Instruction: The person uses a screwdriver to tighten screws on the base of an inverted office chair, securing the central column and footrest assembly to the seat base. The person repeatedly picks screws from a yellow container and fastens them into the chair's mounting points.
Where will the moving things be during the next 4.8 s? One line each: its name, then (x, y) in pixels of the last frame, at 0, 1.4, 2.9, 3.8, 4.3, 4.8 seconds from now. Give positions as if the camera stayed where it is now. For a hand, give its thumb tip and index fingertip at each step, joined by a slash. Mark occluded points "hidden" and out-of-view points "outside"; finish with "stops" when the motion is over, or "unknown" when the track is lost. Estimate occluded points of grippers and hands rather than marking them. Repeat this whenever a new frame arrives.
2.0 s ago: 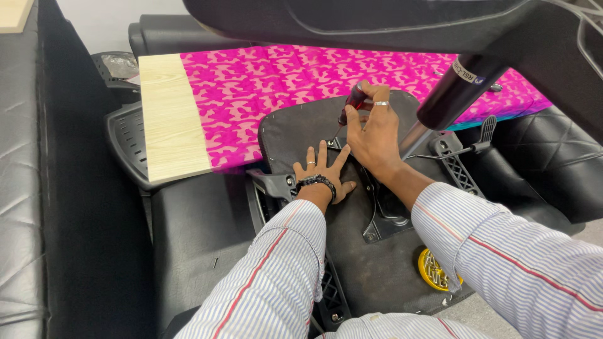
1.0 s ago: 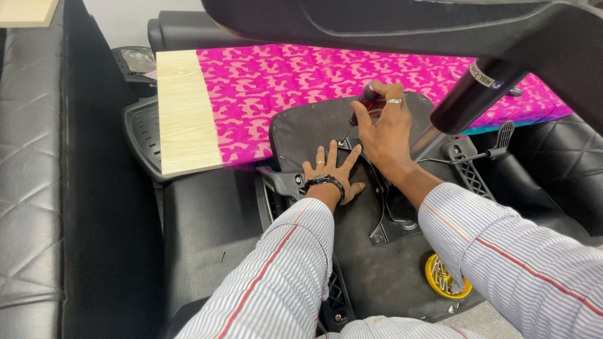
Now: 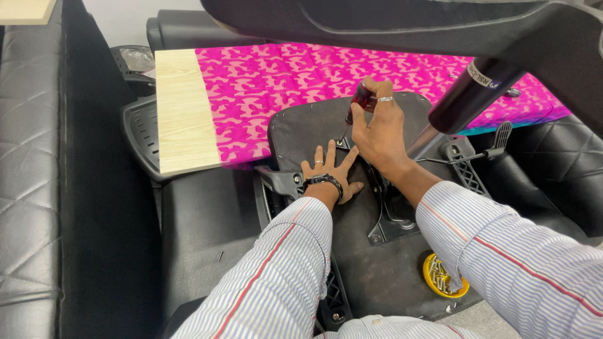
red and black handled screwdriver: (351, 115) (354, 114) (352, 115) (362, 108) (400, 136) (407, 159)
left hand: (361, 187)/(356, 148) (361, 187)/(356, 148) (360, 187)/(355, 148) (360, 187)/(354, 147) (355, 190)/(350, 155) (342, 178)/(347, 170)
right hand: (354, 103)/(366, 83) (353, 99)/(368, 82) (350, 106)/(365, 89) (364, 98)/(382, 74) (394, 138)/(417, 114) (414, 150)/(447, 122)

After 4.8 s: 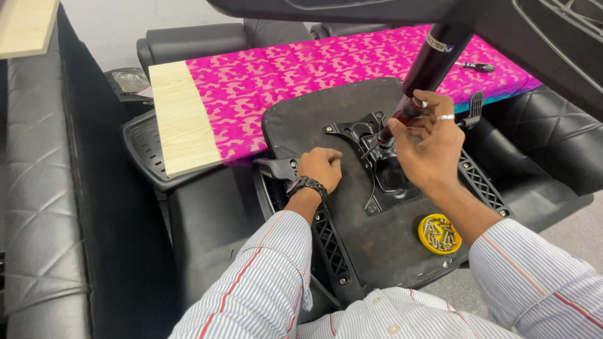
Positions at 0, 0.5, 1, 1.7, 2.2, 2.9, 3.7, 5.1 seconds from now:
red and black handled screwdriver: (389, 132) (443, 169) (500, 237) (487, 238) (471, 232) (474, 233) (518, 231) (537, 189)
silver screw: hidden hidden hidden hidden hidden hidden (484, 212) (486, 181)
left hand: (336, 160)/(340, 153) (335, 178)/(328, 187) (368, 206)/(360, 213) (435, 242)/(434, 239) (439, 243)/(441, 238) (435, 235)/(434, 224) (489, 218)/(485, 182) (496, 187)/(472, 137)
right hand: (394, 123)/(419, 94) (470, 142)/(497, 133) (464, 213)/(487, 205) (459, 238)/(468, 220) (448, 242)/(453, 233) (452, 244)/(449, 229) (490, 214)/(479, 208) (496, 183)/(499, 181)

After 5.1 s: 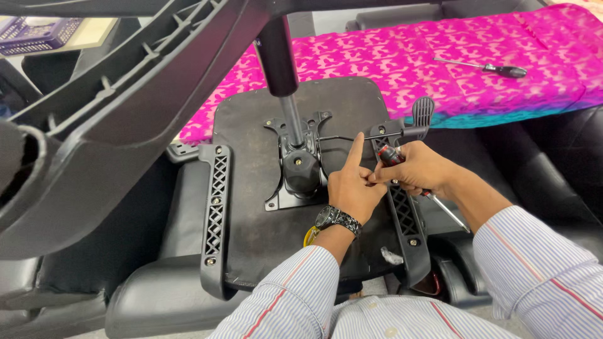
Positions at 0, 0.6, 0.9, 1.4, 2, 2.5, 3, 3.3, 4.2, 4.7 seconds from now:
red and black handled screwdriver: (421, 188) (427, 127) (425, 120) (420, 112) (403, 107) (365, 99) (344, 104) (340, 107) (361, 102) (347, 68)
silver screw: (368, 179) (384, 122) (381, 114) (375, 106) (368, 108) (344, 104) (329, 112) stops
left hand: (381, 186)/(355, 134) (391, 127)/(369, 102) (392, 121)/(368, 101) (388, 110)/(362, 94) (370, 115)/(359, 98) (385, 137)/(367, 138) (384, 140)/(368, 140) (384, 144)/(368, 141) (387, 148)/(366, 140) (388, 150)/(364, 138)
right hand: (376, 181)/(382, 179) (387, 124)/(396, 125) (383, 119)/(399, 116) (377, 111)/(384, 114) (371, 110)/(374, 112) (346, 107)/(350, 103) (334, 113)/(337, 107) (331, 115)/(334, 108) (342, 93)/(341, 79) (340, 57)/(354, 35)

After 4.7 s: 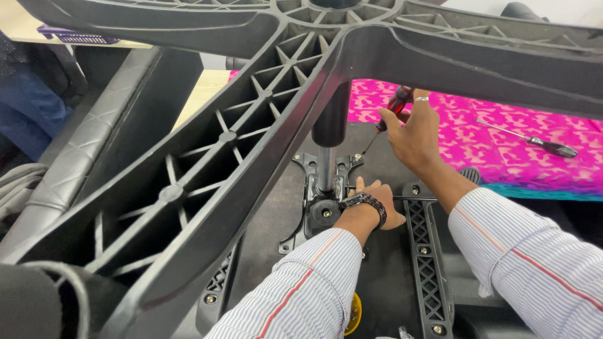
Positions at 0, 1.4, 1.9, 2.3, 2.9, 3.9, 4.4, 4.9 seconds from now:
red and black handled screwdriver: (385, 122) (371, 124) (368, 127) (368, 127) (369, 127) stops
left hand: (406, 219)/(386, 194) (404, 223)/(385, 190) (384, 185)/(367, 178) (352, 173)/(337, 176) (354, 139)/(334, 130) (346, 174)/(334, 177) stops
right hand: (382, 109)/(404, 91) (371, 118)/(385, 89) (366, 125)/(378, 99) (367, 126)/(383, 93) (370, 126)/(383, 93) (371, 123)/(388, 95) stops

